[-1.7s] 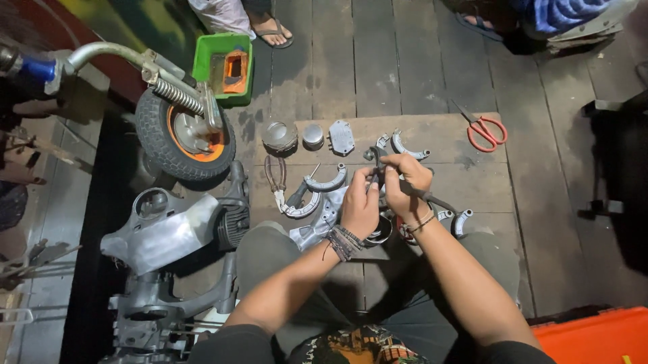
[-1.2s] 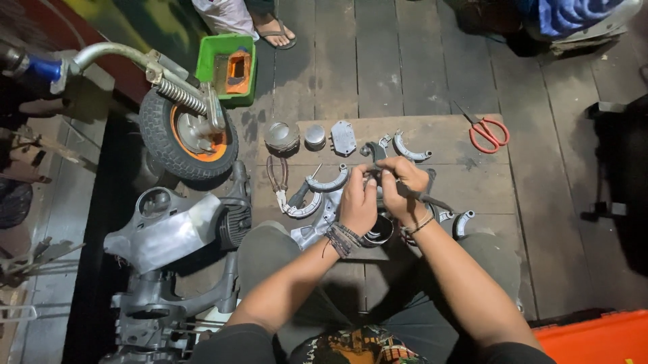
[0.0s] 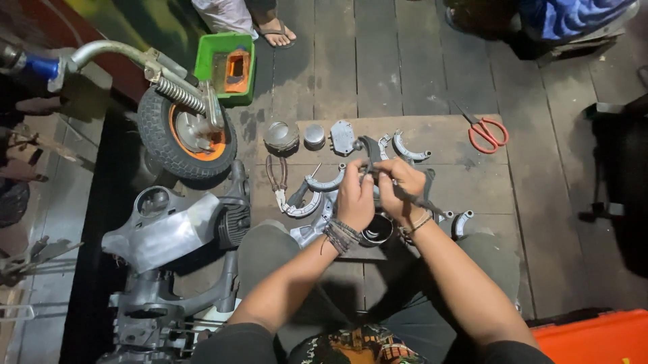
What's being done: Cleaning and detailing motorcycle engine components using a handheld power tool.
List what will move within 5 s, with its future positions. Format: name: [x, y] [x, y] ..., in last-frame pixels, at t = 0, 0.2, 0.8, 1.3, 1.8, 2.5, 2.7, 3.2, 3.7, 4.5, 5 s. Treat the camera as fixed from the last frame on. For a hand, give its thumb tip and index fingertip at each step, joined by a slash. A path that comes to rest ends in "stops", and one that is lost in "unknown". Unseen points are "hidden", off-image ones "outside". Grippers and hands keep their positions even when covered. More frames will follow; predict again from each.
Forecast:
long dark metal scraper tool: [406, 193] [419, 192] [402, 192] [409, 195] [403, 195] [412, 195] [419, 194] [417, 193] [415, 193] [408, 194] [418, 191]
small curved grey metal part: [370, 152] [381, 160] [368, 152] [372, 152] [371, 151] [375, 155] [380, 156] [378, 155] [379, 156] [372, 155] [378, 159]
left hand: [368, 176]/[367, 164] [377, 184]/[378, 172] [366, 176]/[367, 163] [368, 176]/[369, 165] [366, 174]/[365, 160] [371, 179]/[372, 168] [377, 182]/[376, 170] [376, 183]/[374, 170] [375, 183]/[375, 171] [370, 177]/[371, 165] [377, 184]/[378, 171]
right hand: [384, 170]/[374, 168] [396, 164]/[384, 161] [381, 170]/[370, 169] [388, 168]/[376, 168] [381, 172]/[370, 171] [390, 168]/[378, 167] [395, 164]/[383, 165] [393, 167]/[381, 166] [394, 165]/[382, 163] [389, 168]/[377, 167] [398, 163]/[385, 161]

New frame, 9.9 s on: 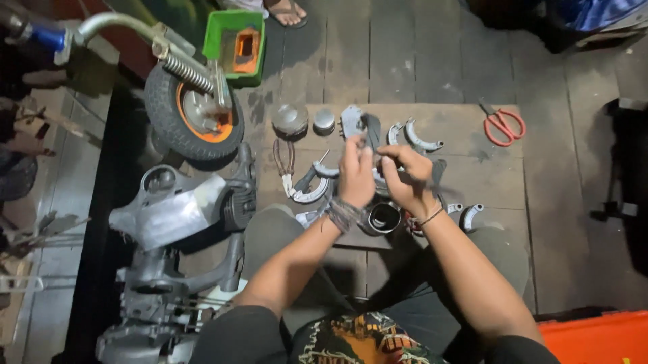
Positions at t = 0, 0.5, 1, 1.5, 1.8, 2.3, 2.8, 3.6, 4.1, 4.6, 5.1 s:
long dark metal scraper tool: [408, 178] [435, 186] [423, 188] [417, 181] [417, 181] [417, 185] [418, 183] [438, 166] [449, 162] [435, 174] [443, 171]
small curved grey metal part: [369, 133] [368, 128] [388, 142] [380, 144] [381, 142] [381, 146] [377, 159] [356, 124] [386, 156] [387, 173] [374, 175]
left hand: [367, 150]/[365, 137] [363, 149]/[367, 127] [375, 162]/[387, 144] [375, 163]/[387, 148] [375, 164]/[384, 150] [372, 164]/[387, 149] [378, 163]/[392, 157] [345, 125]/[351, 123] [367, 153]/[370, 154] [396, 183]/[386, 168] [381, 172]/[376, 174]
right hand: [387, 155]/[378, 152] [396, 152]/[396, 145] [383, 163]/[381, 156] [385, 157]/[383, 150] [383, 156]/[380, 149] [383, 155]/[379, 148] [386, 154]/[382, 147] [399, 153]/[404, 146] [430, 142]/[417, 145] [398, 162]/[398, 158] [397, 165]/[400, 157]

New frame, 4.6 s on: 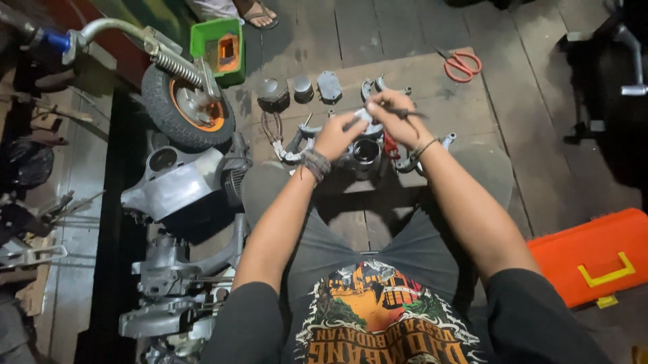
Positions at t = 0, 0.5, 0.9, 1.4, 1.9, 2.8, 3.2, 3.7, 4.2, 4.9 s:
long dark metal scraper tool: [399, 111] [404, 103] [394, 91] [397, 88] [391, 91] [394, 94] [394, 97] stops
small curved grey metal part: [359, 119] [349, 122] [351, 119] [356, 113] [349, 109] [351, 115] [350, 109] [351, 104] [350, 112] [351, 115]
left hand: [367, 123]/[359, 118] [354, 116]/[351, 124] [358, 113]/[349, 126] [360, 110]/[353, 127] [350, 109]/[349, 123] [358, 115]/[353, 129] [352, 109]/[348, 124] [351, 107]/[347, 121] [353, 110]/[351, 124] [354, 115]/[354, 128]

